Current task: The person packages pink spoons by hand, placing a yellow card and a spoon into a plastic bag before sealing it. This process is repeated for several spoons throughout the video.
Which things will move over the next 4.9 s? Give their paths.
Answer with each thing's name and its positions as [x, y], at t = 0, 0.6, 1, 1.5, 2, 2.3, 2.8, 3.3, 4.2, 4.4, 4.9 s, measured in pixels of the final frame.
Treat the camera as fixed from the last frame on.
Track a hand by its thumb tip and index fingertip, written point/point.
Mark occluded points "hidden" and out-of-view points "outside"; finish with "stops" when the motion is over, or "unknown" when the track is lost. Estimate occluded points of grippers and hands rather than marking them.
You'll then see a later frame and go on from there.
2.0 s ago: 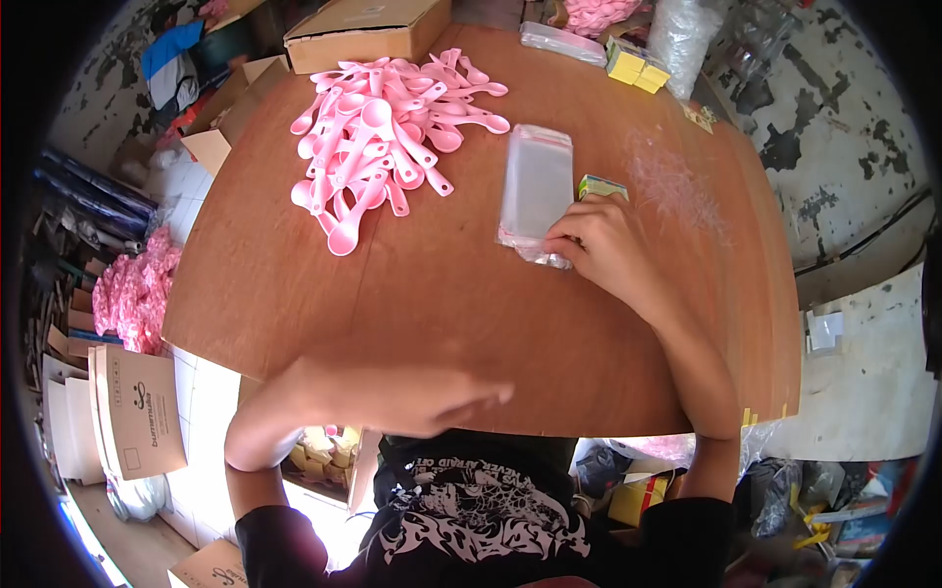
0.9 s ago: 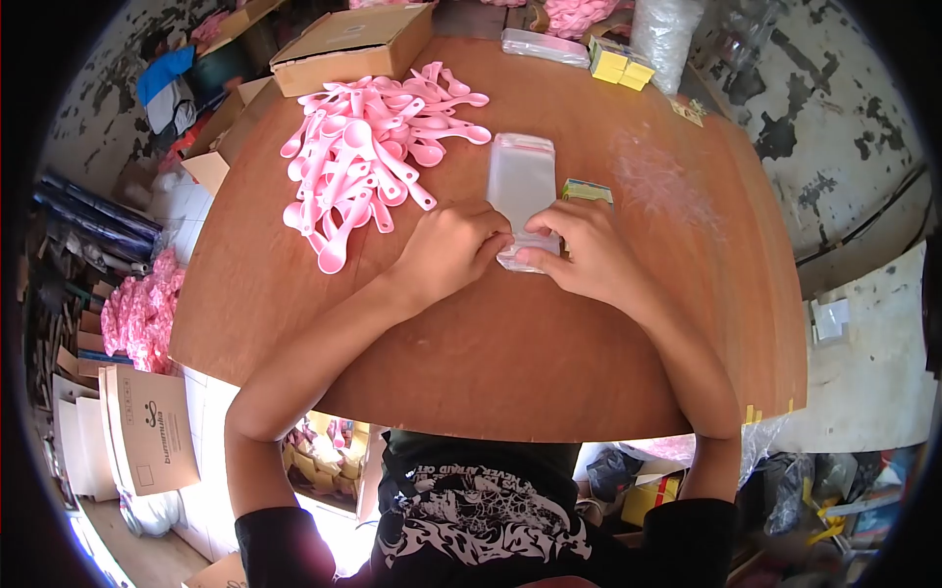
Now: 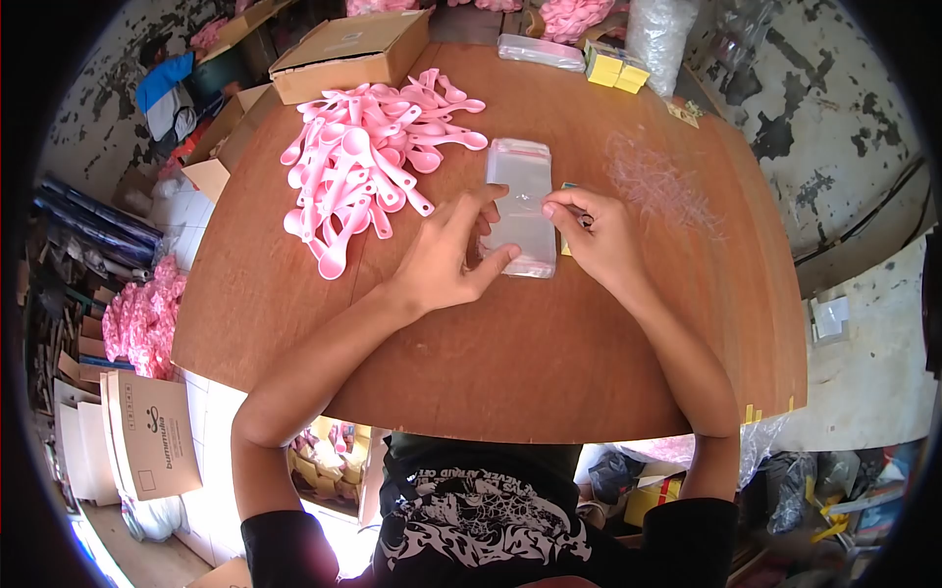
clear plastic bag: [520, 210] [519, 215] [521, 218] [527, 271] [482, 270] [479, 286] [493, 304] [512, 316] [503, 335] [495, 335] [486, 302]
yellow-backed printed card: [580, 218] [580, 218] [580, 218] [580, 218] [586, 228] [609, 218] [562, 264] [546, 306] [458, 366] [453, 365] [455, 340]
pink plastic spoon: [453, 140] [453, 140] [453, 140] [453, 140] [453, 140] [453, 140] [453, 140] [453, 140] [453, 140] [440, 137] [556, 127]
left hand: [503, 244]/[507, 197] [503, 228]/[501, 220] [504, 240]/[497, 228] [524, 266]/[533, 247] [492, 233]/[500, 229] [487, 244]/[491, 249] [523, 285]/[523, 289] [573, 280]/[570, 281] [500, 355]/[510, 328] [498, 355]/[513, 326] [492, 318]/[495, 291]
right hand: [550, 204]/[551, 203] [539, 228]/[544, 226] [550, 237]/[552, 239] [579, 231]/[573, 222] [596, 245]/[598, 240] [643, 222]/[645, 213] [612, 241]/[608, 237] [595, 284]/[586, 269] [497, 156]/[491, 149] [456, 139]/[449, 123] [545, 128]/[565, 84]

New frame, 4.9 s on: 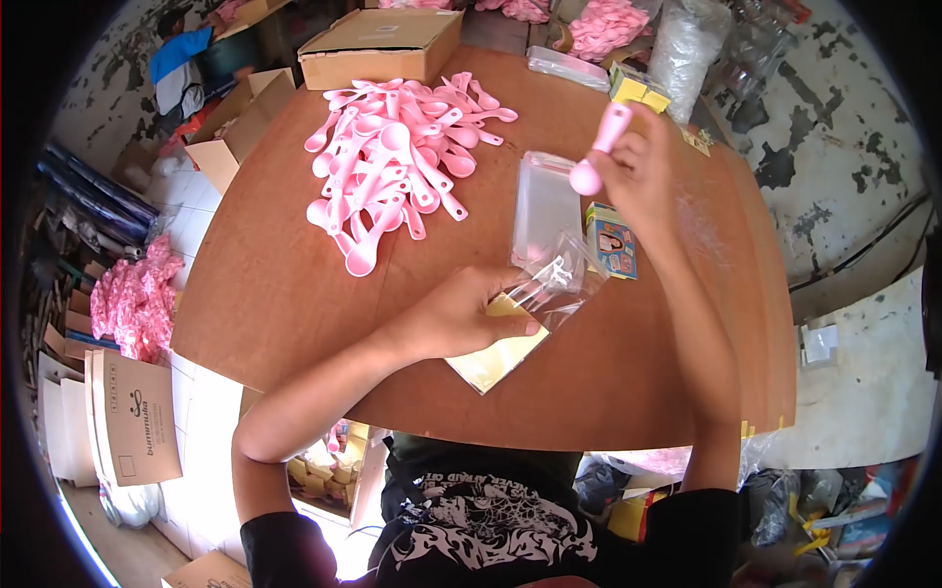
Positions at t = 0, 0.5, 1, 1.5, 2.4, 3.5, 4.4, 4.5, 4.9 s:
clear plastic bag: [527, 312] [532, 311] [530, 317] [533, 321] [554, 317] [561, 345] [560, 302] [628, 243] [624, 237]
yellow-backed printed card: [496, 347] [509, 347] [514, 353] [519, 358] [546, 366] [552, 387] [558, 339] [598, 263] [615, 279]
pink plastic spoon: [601, 150] [617, 224] [559, 255] [539, 297] [557, 330] [560, 355] [565, 306] [616, 253] [618, 246]
left hand: [536, 328]/[537, 302] [544, 325]/[546, 300] [548, 302]/[550, 281] [536, 267]/[553, 279] [538, 294]/[554, 251] [543, 309]/[566, 286] [534, 276]/[547, 240] [524, 259]/[523, 210] [521, 262]/[516, 212]
right hand: [594, 150]/[616, 111] [625, 211]/[662, 168] [571, 237]/[597, 197] [563, 254]/[567, 237] [599, 253]/[590, 234] [663, 246]/[662, 249] [590, 273]/[581, 269] [649, 239]/[643, 231] [666, 215]/[662, 207]

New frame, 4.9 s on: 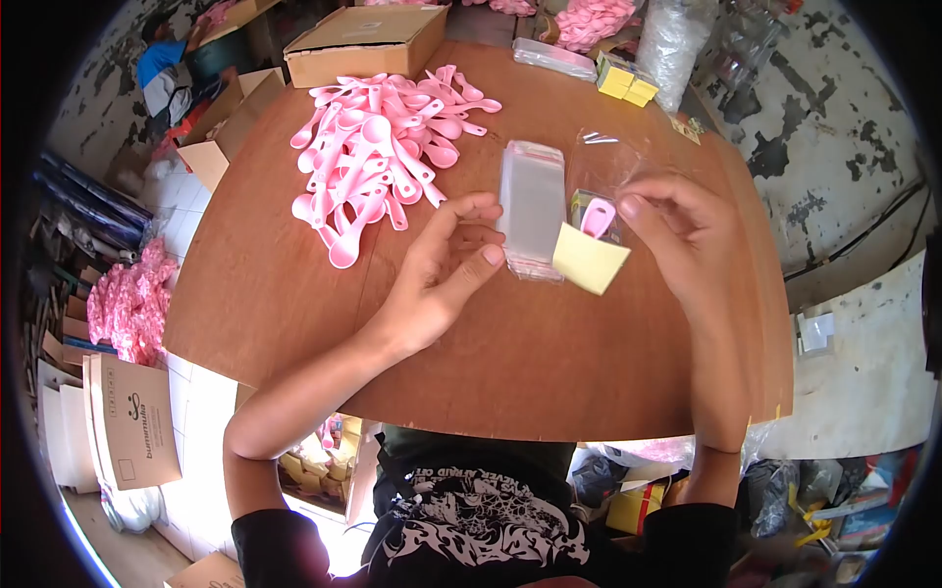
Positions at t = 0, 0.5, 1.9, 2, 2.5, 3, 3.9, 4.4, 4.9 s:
clear plastic bag: [601, 218] [551, 281] [533, 332] [532, 333] [530, 335] [505, 400] hidden hidden hidden
yellow-backed printed card: [589, 259] [554, 300] [531, 351] [529, 352] [526, 353] [491, 417] hidden hidden hidden
pink plastic spoon: [595, 226] [548, 283] [526, 305] [526, 303] [526, 306] [507, 381] hidden hidden hidden
clear plastic bag: hidden hidden [538, 204] [538, 204] [538, 204] [538, 204] [534, 210] [535, 317] [504, 306]
left hand: [496, 246]/[492, 198] [542, 327]/[544, 227] [514, 276]/[532, 270] [508, 274]/[532, 271] [497, 277]/[519, 282] [484, 387]/[497, 364] [456, 445]/[466, 425] [526, 307]/[539, 266] [506, 270]/[509, 231]
right hand: [643, 193]/[639, 185] [586, 285]/[582, 276] [573, 287]/[563, 282] [575, 288]/[564, 286] [577, 295]/[561, 288] [579, 313]/[578, 289] [557, 240]/[557, 237] [604, 253]/[604, 234] [617, 246]/[617, 232]

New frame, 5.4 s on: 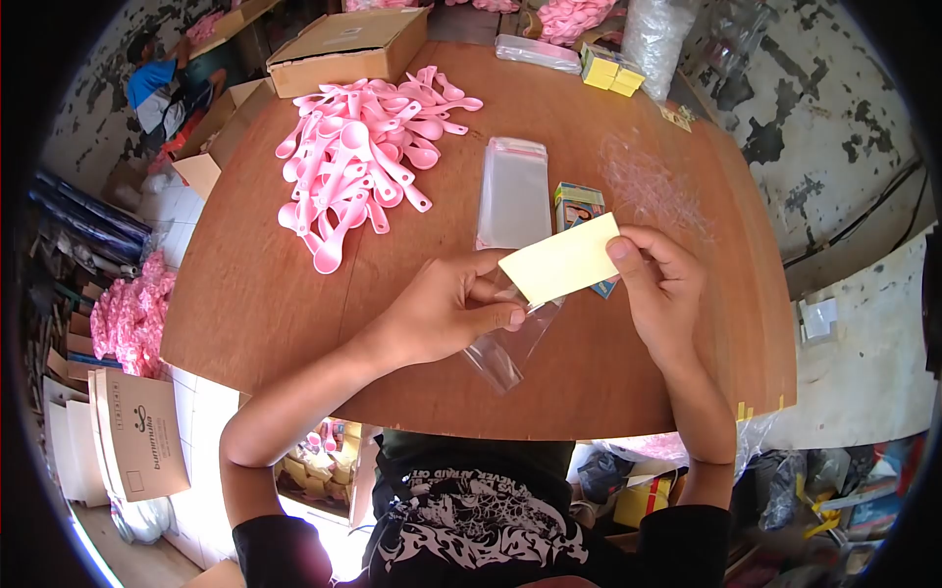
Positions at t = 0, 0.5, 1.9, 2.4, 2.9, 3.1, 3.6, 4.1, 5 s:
clear plastic bag: [511, 326] [523, 317] [463, 353] [458, 320] [454, 303] [471, 302] [476, 298] [514, 202] [488, 344]
yellow-backed printed card: [562, 259] [536, 306] [420, 374] [429, 356] [440, 332] [451, 336] [465, 333] [497, 235] [479, 383]
pink plastic spoon: [380, 157] [380, 157] [378, 157] [451, 105] [589, 193] [549, 222] [501, 257] [515, 191] [482, 332]
left hand: [520, 313]/[528, 263] [544, 300]/[550, 250] [468, 384]/[490, 356] [485, 355]/[506, 309] [485, 310]/[495, 266] [499, 325]/[506, 270] [488, 253]/[509, 276] [456, 234]/[458, 186] [506, 285]/[523, 268]
right hand: [619, 239]/[612, 224] [578, 281]/[575, 269] [398, 180]/[398, 160] [486, 131]/[480, 120] [653, 157]/[637, 159] [600, 164]/[589, 180] [534, 197]/[535, 196] [586, 161]/[586, 144] [530, 291]/[520, 274]

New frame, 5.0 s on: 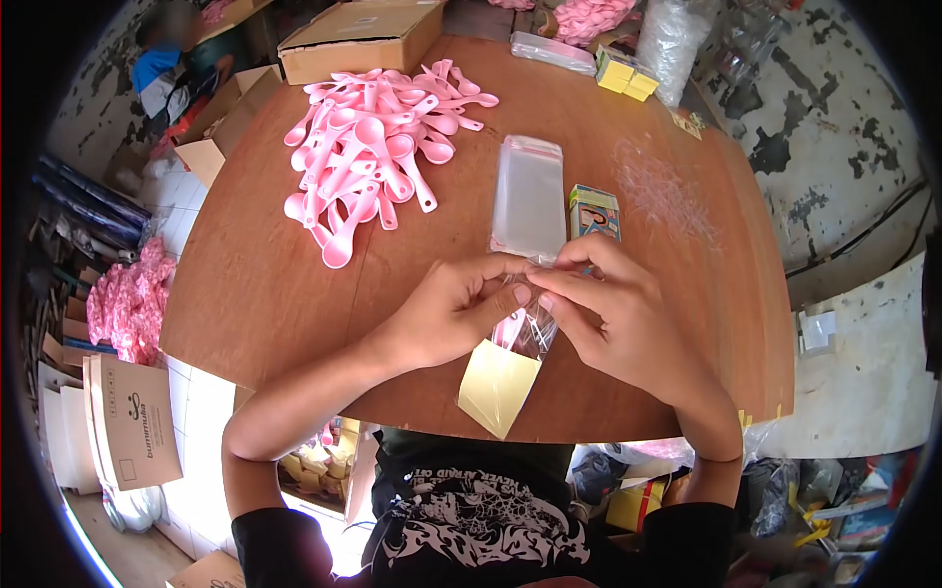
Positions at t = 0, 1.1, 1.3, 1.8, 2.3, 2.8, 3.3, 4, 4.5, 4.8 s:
clear plastic bag: [512, 350] [522, 315] [518, 308] [536, 243] [536, 300] [530, 301] [527, 316] [528, 319] [502, 455] [329, 458]
yellow-backed printed card: [497, 388] [510, 368] [504, 359] [517, 349] [530, 339] [524, 339] [523, 336] [526, 337] [374, 436] [322, 466]
pink plastic spoon: [506, 338] [505, 322] [500, 311] [518, 252] [522, 301] [519, 297] [513, 292] [516, 295] [383, 408] [339, 445]
thin clear adhesive backing strip: [533, 269] [697, 208] hidden hidden hidden hidden hidden hidden hidden hidden
left hand: [527, 289]/[543, 272] [513, 280]/[523, 237] [512, 277]/[513, 230] [516, 288]/[479, 178] [543, 329]/[547, 274] [524, 269]/[535, 262] [504, 257]/[522, 251] [496, 268]/[512, 271] [462, 467]/[492, 452] [334, 450]/[347, 430]
right hand: [552, 296]/[543, 279] [753, 182]/[737, 184] [676, 193]/[678, 181] [587, 206]/[584, 199] [580, 229]/[569, 227] [566, 270]/[560, 263] [570, 273]/[560, 267] [564, 287]/[559, 277] [613, 269]/[620, 239] [575, 252]/[573, 242]

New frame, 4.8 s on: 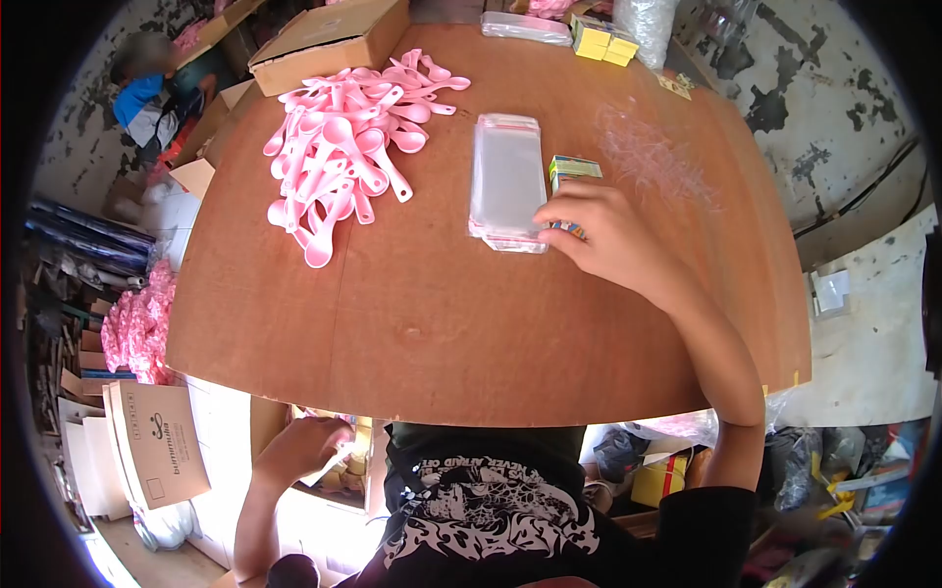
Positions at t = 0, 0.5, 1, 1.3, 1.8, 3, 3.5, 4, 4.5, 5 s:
clear plastic bag: [508, 178] [500, 181] [472, 285] [458, 243] [449, 247] [493, 279] [499, 290] [449, 326] [427, 293] [430, 349]
yellow-backed printed card: [571, 229] [571, 229] [580, 238] [584, 234] [617, 186] [518, 249] [502, 290] [442, 340] [420, 317] [400, 378]
left hand: [337, 446]/[349, 426] [421, 508]/[444, 480] [481, 222]/[477, 205] [460, 207]/[449, 183] [459, 216]/[460, 184] [524, 246]/[526, 180] [545, 231]/[550, 188] [519, 245]/[543, 211] [471, 242]/[480, 238] [467, 353]/[489, 320]
right hand: [551, 224]/[547, 213] [523, 211]/[521, 208] [593, 235]/[590, 221] [581, 262]/[591, 216] [627, 184]/[633, 177] [568, 211]/[561, 198] [555, 241]/[539, 224] [513, 280]/[501, 278] [482, 257]/[472, 260] [402, 190]/[403, 174]

